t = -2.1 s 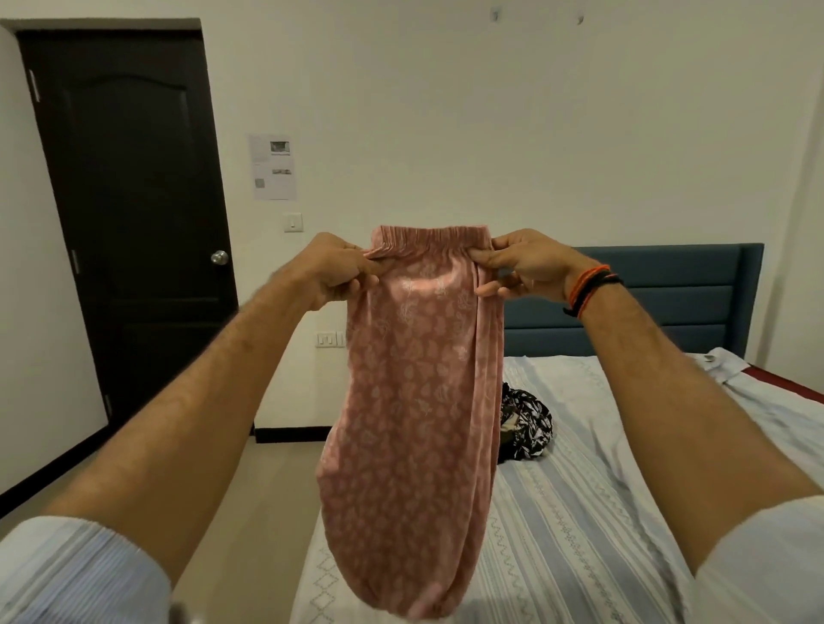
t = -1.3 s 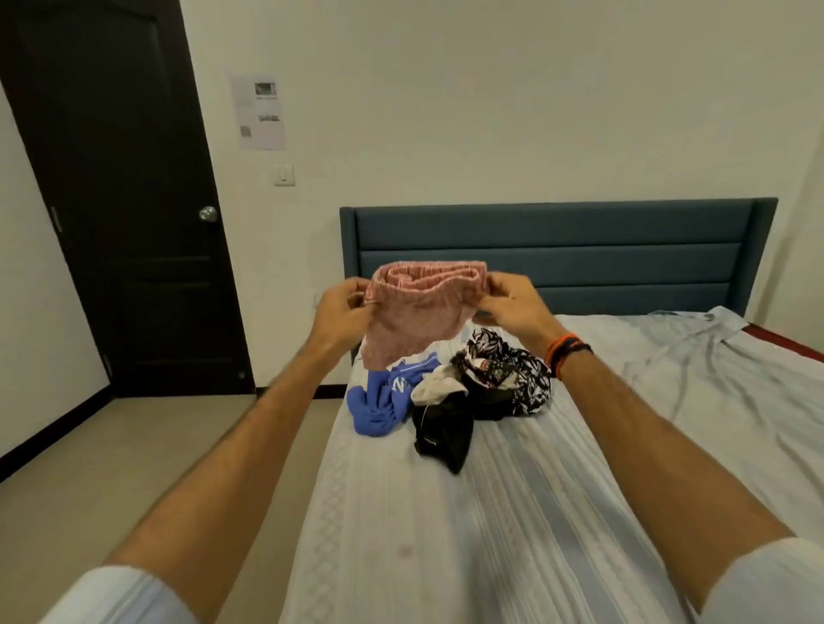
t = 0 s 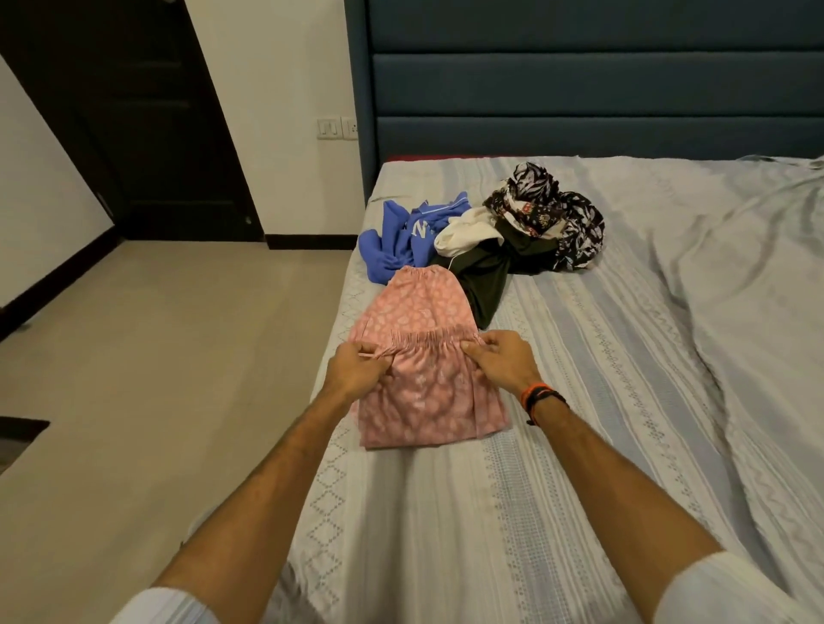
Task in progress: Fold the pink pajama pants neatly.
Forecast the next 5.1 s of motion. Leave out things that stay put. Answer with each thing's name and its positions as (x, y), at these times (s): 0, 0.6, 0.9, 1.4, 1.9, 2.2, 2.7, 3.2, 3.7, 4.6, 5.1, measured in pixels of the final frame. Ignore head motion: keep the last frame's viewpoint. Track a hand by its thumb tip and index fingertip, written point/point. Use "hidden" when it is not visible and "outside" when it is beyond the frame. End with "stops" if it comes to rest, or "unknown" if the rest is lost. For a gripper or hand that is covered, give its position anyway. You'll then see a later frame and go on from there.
pink patterned pajama pants: (425, 360) (419, 349) (417, 349) (421, 374) (432, 492) (429, 450) (422, 384) (417, 375) (418, 384) (425, 386) (472, 365)
left hand: (395, 359)/(381, 351) (427, 414)/(410, 377) (410, 440)/(413, 394) (382, 452)/(404, 428) (380, 525)/(386, 534) (377, 416)/(385, 412) (379, 339)/(356, 330) (406, 360)/(398, 342) (411, 390)/(396, 361) (396, 384)/(379, 394) (424, 355)/(409, 346)
right hand: (462, 341)/(475, 351) (423, 433)/(432, 379) (457, 427)/(439, 382) (480, 443)/(454, 421) (511, 519)/(506, 534) (504, 411)/(484, 407) (468, 332)/(486, 324) (423, 359)/(435, 336) (424, 393)/(446, 357) (450, 377)/(463, 373) (509, 354)/(514, 338)

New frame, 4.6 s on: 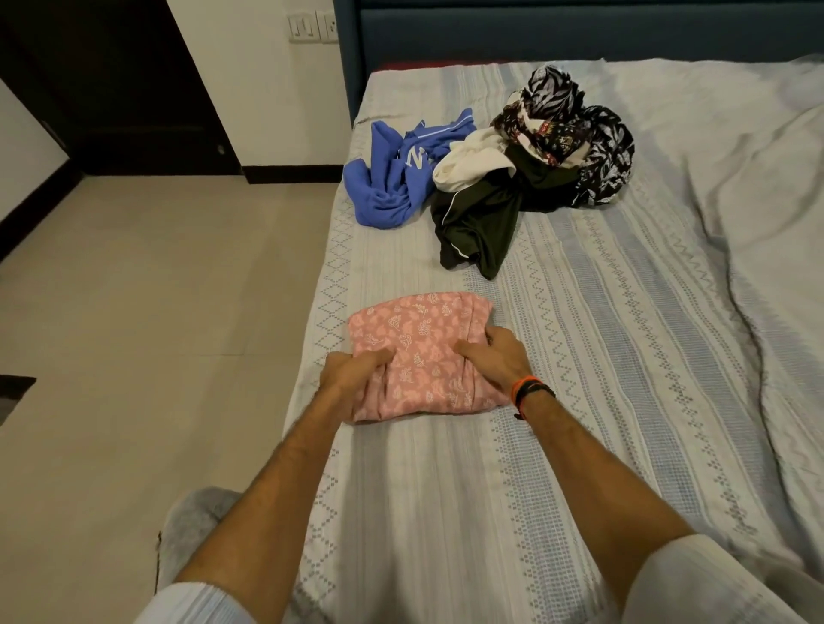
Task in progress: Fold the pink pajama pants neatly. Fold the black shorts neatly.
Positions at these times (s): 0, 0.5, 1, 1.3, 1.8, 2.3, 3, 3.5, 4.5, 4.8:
pink patterned pajama pants: (424, 355) (468, 332) (819, 405) outside outside outside outside stops
black shorts with white piping: (482, 216) (482, 216) (482, 216) (482, 216) (482, 216) (482, 216) (482, 216) (482, 216) (519, 225) (499, 230)
left hand: (391, 350)/(372, 359) (422, 319)/(404, 307) (793, 375)/(745, 338) outside outside outside (790, 370)/(753, 328) (490, 262)/(477, 246) (473, 256)/(470, 226) (467, 200)/(474, 191)
right hand: (452, 340)/(467, 334) (524, 315)/(528, 296) outside outside outside outside outside (544, 258)/(554, 246) (522, 272)/(513, 273) (491, 289)/(532, 209)

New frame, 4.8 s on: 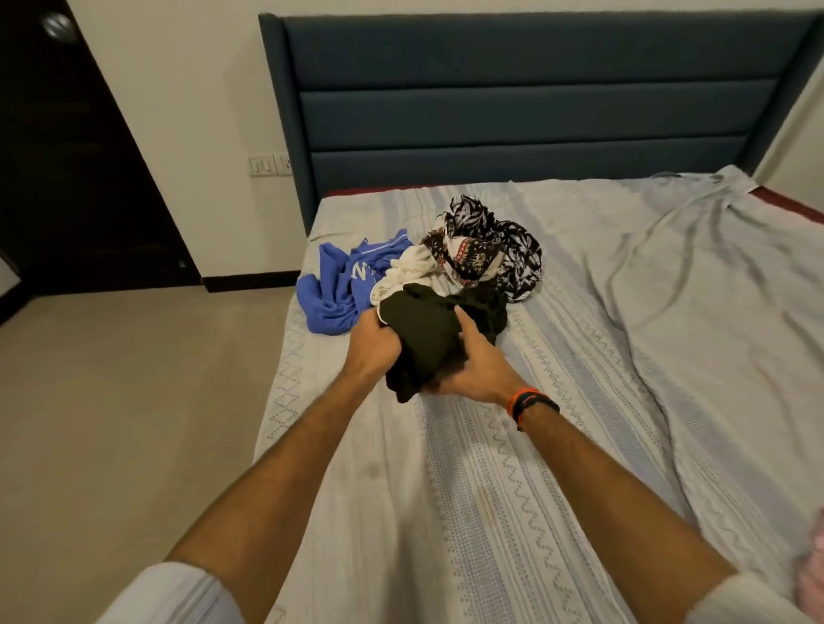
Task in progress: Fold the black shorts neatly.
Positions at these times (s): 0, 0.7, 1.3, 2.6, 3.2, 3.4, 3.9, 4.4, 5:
black shorts with white piping: (427, 335) (401, 393) (381, 436) (355, 394) (392, 387) (392, 382) (396, 383) (397, 392) (388, 399)
left hand: (393, 317)/(400, 308) (393, 392)/(353, 375) (357, 312)/(364, 309) (246, 224)/(245, 227) (168, 268)/(171, 250) (148, 274)/(167, 242) (207, 288)/(224, 282) (190, 290)/(234, 298) (153, 344)/(160, 317)
right hand: (421, 390)/(451, 317) (440, 281)/(430, 273) (388, 355)/(393, 338) (400, 403)/(395, 410) (545, 276)/(529, 261) (564, 256)/(535, 249) (495, 254)/(507, 264) (514, 256)/(518, 263) (565, 283)/(533, 271)

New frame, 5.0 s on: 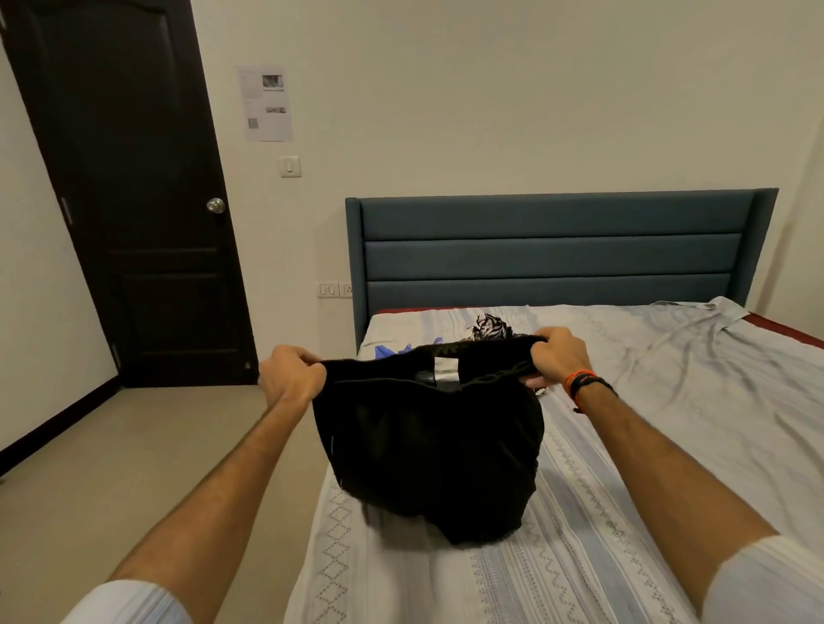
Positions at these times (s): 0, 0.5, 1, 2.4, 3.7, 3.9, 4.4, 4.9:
black shorts with white piping: (433, 444) (440, 422) (428, 407) (422, 442) (409, 381) (415, 383) (406, 380) (424, 421)
left hand: (317, 375)/(320, 363) (342, 342)/(340, 320) (339, 303)/(325, 303) (391, 330)/(393, 331) (369, 285)/(359, 278) (367, 273)/(357, 266) (367, 297)/(365, 290) (369, 413)/(372, 407)
right hand: (542, 354)/(524, 349) (527, 346)/(525, 337) (520, 309)/(528, 315) (428, 322)/(427, 323) (480, 269)/(473, 263) (482, 248)/(480, 246) (459, 270)/(457, 262) (483, 391)/(478, 381)

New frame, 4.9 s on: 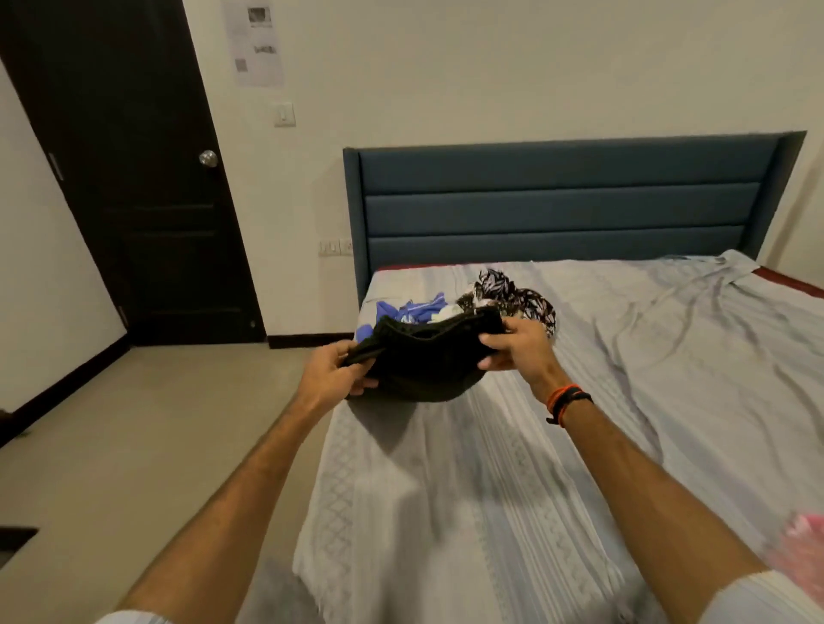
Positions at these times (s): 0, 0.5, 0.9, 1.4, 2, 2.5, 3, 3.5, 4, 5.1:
black shorts with white piping: (422, 360) (421, 474) (418, 444) (405, 425) (407, 427) (407, 431) (408, 427) (459, 409) (688, 419) outside
left hand: (368, 353)/(371, 348) (378, 477)/(376, 478) (374, 426)/(375, 428) (401, 414)/(384, 394) (394, 431)/(379, 418) (379, 443)/(337, 442) (371, 430)/(359, 423) (413, 406)/(403, 391) (614, 403)/(607, 385) outside
right hand: (481, 331)/(477, 322) (483, 445)/(484, 450) (464, 398)/(463, 398) (411, 415)/(421, 395) (423, 427)/(436, 409) (442, 423)/(468, 424) (441, 417)/(454, 403) (492, 398)/(499, 384) (725, 420)/(733, 409) outside

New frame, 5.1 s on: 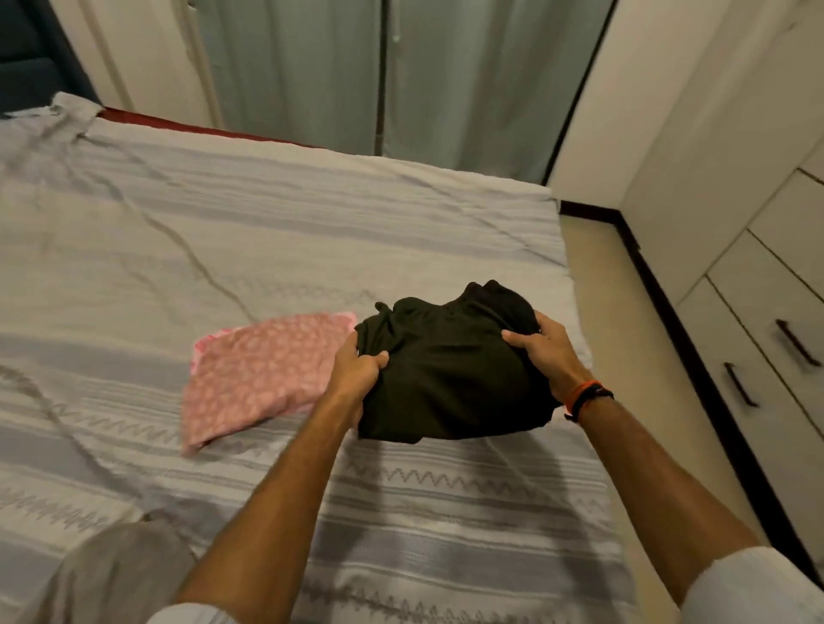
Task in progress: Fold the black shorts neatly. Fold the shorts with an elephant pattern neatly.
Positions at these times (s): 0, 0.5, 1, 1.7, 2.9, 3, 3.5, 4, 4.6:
black shorts with white piping: (453, 367) (480, 422) (475, 421) (456, 396) hidden hidden hidden hidden hidden
left hand: (383, 354)/(374, 331) (456, 423)/(440, 372) (453, 441)/(434, 395) (157, 380)/(122, 357) outside outside outside outside outside
right hand: (500, 331)/(502, 313) (478, 410)/(504, 373) (479, 418)/(500, 383) (220, 349)/(235, 325) outside outside outside outside outside

